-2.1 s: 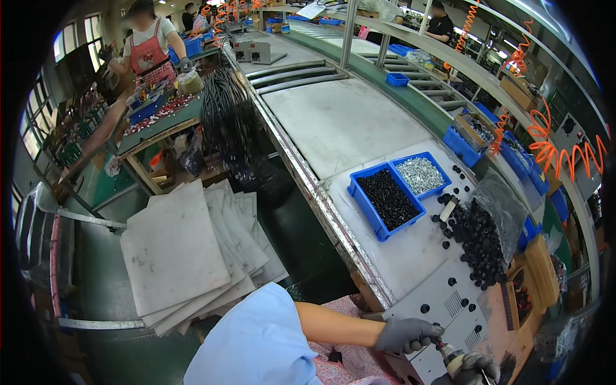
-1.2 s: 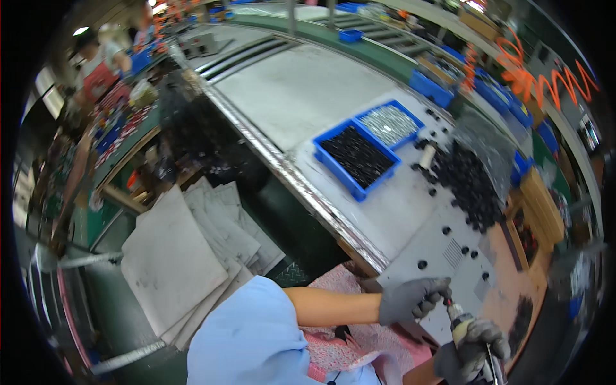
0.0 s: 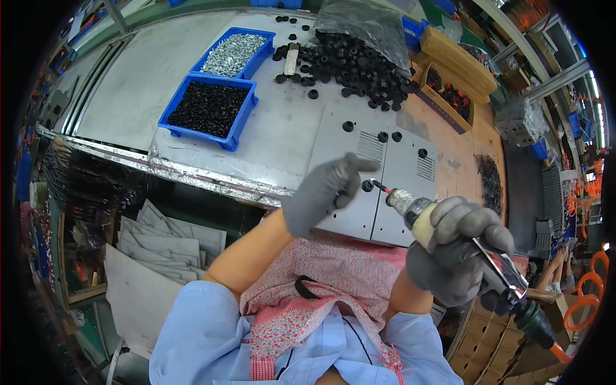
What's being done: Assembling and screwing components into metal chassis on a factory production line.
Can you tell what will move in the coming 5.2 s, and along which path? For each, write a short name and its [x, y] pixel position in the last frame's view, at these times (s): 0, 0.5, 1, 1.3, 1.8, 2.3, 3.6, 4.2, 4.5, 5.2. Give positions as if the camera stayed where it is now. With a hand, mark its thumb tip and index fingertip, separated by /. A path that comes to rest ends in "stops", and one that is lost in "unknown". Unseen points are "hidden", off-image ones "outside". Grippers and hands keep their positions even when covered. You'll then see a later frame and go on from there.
pneumatic screwdriver: [475, 258] [455, 160] [381, 77] [380, 74] [458, 163] [494, 280] [488, 197] [438, 110] [432, 101] [467, 245]
black rubber foot: [348, 126] [330, 116] stops
left hand: [360, 169]/[370, 164] [341, 120]/[332, 112] [337, 122]/[331, 115] [339, 121]/[333, 114] [317, 99]/[321, 102] [366, 170]/[377, 179] [386, 140]/[380, 129] [383, 139]/[377, 137] [389, 137]/[381, 133] [375, 127]/[372, 123]
right hand: [472, 277]/[510, 224] [435, 144]/[451, 114] [351, 74]/[354, 63] [350, 73]/[351, 62] [415, 142]/[427, 118] [469, 284]/[503, 236] [467, 176]/[481, 150] [415, 106]/[420, 93] [414, 98]/[420, 85] [486, 243]/[486, 216]

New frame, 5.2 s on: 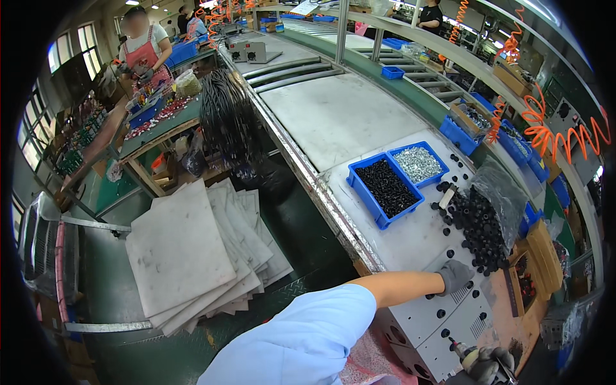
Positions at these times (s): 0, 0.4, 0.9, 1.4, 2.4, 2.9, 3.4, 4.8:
pneumatic screwdriver: [484, 369] [476, 384] outside [485, 375] outside outside outside [506, 384]
left hand: [465, 280]/[465, 276] [457, 274]/[462, 268] [477, 264]/[472, 266] [461, 307]/[458, 310] [442, 321]/[446, 313] [474, 299]/[476, 295] [486, 300]/[482, 295] [473, 297]/[474, 285]
right hand: [497, 369]/[504, 356] outside/[500, 372] outside/[500, 373] [497, 379]/[512, 359] outside/[509, 384] outside outside [505, 376]/[524, 365]

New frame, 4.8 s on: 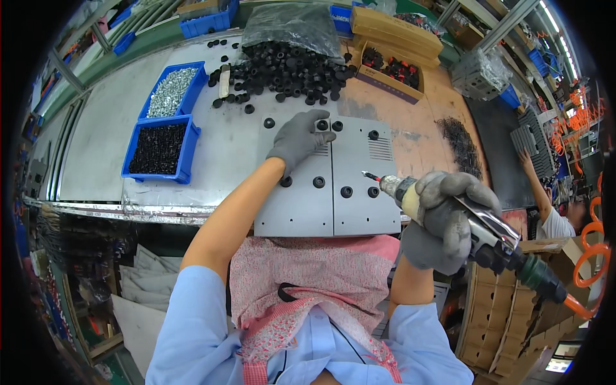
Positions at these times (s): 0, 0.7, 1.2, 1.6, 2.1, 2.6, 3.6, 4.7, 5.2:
pneumatic screwdriver: [474, 233] [390, 96] [388, 86] [444, 216] [449, 247] [446, 259] [478, 172] [480, 188] [476, 298]
left hand: [339, 135]/[329, 123] [345, 137]/[342, 127] [346, 134]/[341, 127] [318, 135]/[320, 129] [348, 168]/[356, 174] [372, 198]/[380, 203] [383, 138]/[378, 134] [377, 115]/[376, 119] [358, 200]/[372, 201]
right hand: [460, 228]/[479, 183] [358, 92]/[362, 82] [362, 88]/[368, 77] [429, 206]/[436, 179] [463, 256]/[467, 208] [455, 265]/[463, 228] [457, 147]/[466, 135] [456, 173]/[463, 152] [462, 306]/[486, 262]

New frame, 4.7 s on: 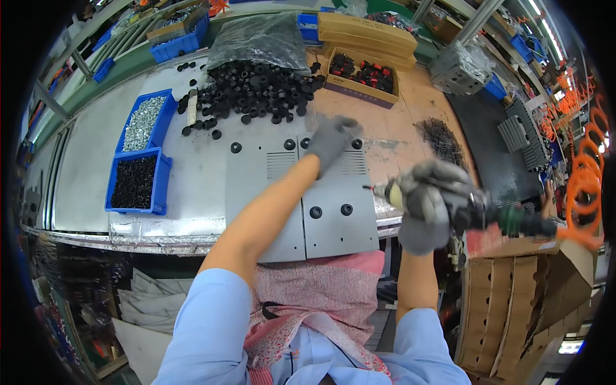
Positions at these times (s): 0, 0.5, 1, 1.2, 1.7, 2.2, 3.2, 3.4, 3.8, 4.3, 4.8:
pneumatic screwdriver: [456, 207] [445, 335] [433, 349] [433, 348] [431, 347] [467, 320] [440, 249] [460, 277] [432, 336] [415, 347] [402, 353]
handful of silver screws: hidden [324, 241] hidden hidden hidden hidden hidden hidden [324, 251] [316, 275] [315, 274]
black rubber foot: [346, 210] [346, 210] [346, 210] [346, 210] [346, 210] [353, 210] [376, 239] [372, 236] [369, 245] stops
left hand: [350, 127]/[350, 131] [329, 221]/[345, 221] [333, 254]/[345, 256] [332, 253]/[346, 257] [344, 246]/[356, 255] [356, 220]/[348, 211] [373, 244]/[375, 234] [373, 233]/[375, 224] [316, 229]/[339, 235] [325, 252]/[337, 262] [323, 249]/[335, 261]
right hand: [427, 193]/[436, 166] [430, 342]/[457, 298] [410, 354]/[446, 313] [411, 352]/[448, 313] [412, 365]/[438, 314] [453, 317]/[487, 285] [410, 237]/[421, 218] [440, 266]/[456, 240] [413, 338]/[445, 302] [399, 364]/[425, 312] [381, 362]/[411, 323]

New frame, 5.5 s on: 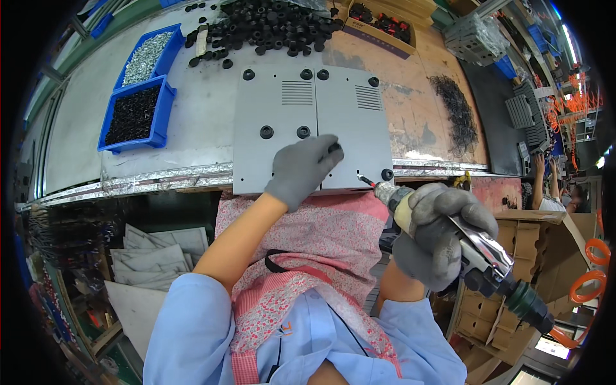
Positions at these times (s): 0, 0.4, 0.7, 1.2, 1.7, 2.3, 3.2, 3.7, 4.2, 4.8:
pneumatic screwdriver: [468, 254] [420, 199] [415, 185] [455, 228] [453, 263] [435, 274] [448, 262] [427, 217] [389, 186] [414, 189]
black rubber foot: [335, 148] [335, 179] [335, 179] [331, 176] stops
black rubber foot: [303, 132] [303, 132] [303, 132] [303, 132] [303, 132] [303, 132] [303, 132] [314, 176] hidden hidden
left hand: [339, 158]/[332, 146] [334, 190]/[335, 169] [336, 191]/[334, 170] [321, 152]/[321, 147] [318, 176]/[337, 182] [318, 168]/[329, 195] [326, 160]/[321, 150] [315, 184]/[313, 167] [321, 191]/[315, 178] [323, 177]/[317, 167]
right hand: [445, 256]/[487, 203] [385, 192]/[399, 159] [373, 173]/[389, 150] [423, 214]/[446, 171] [423, 270]/[457, 211] [408, 285]/[441, 226] [430, 277]/[457, 212] [394, 217]/[414, 164] [342, 173]/[365, 149] [382, 176]/[391, 142]

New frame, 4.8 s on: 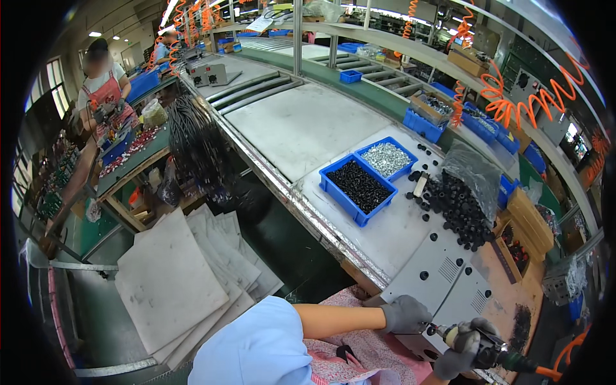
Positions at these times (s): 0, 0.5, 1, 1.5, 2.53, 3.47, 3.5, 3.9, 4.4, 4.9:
pneumatic screwdriver: [481, 350] [478, 376] [480, 380] [474, 369] [475, 337] [460, 380] [459, 381] [458, 383] outside [479, 384]
left hand: [422, 328]/[423, 321] [429, 298]/[435, 298] [427, 323]/[429, 330] [432, 324]/[428, 335] [443, 303]/[431, 321] [418, 325]/[404, 344] [418, 327]/[403, 345] [425, 329]/[413, 340] [427, 333]/[431, 328] [435, 290]/[439, 300]
right hand: [474, 336]/[486, 322] [474, 360]/[489, 346] [468, 370]/[487, 353] [476, 358]/[483, 352] [490, 355]/[496, 339] outside/[472, 373] outside/[472, 374] outside/[468, 379] outside/[493, 375] outside/[501, 372]

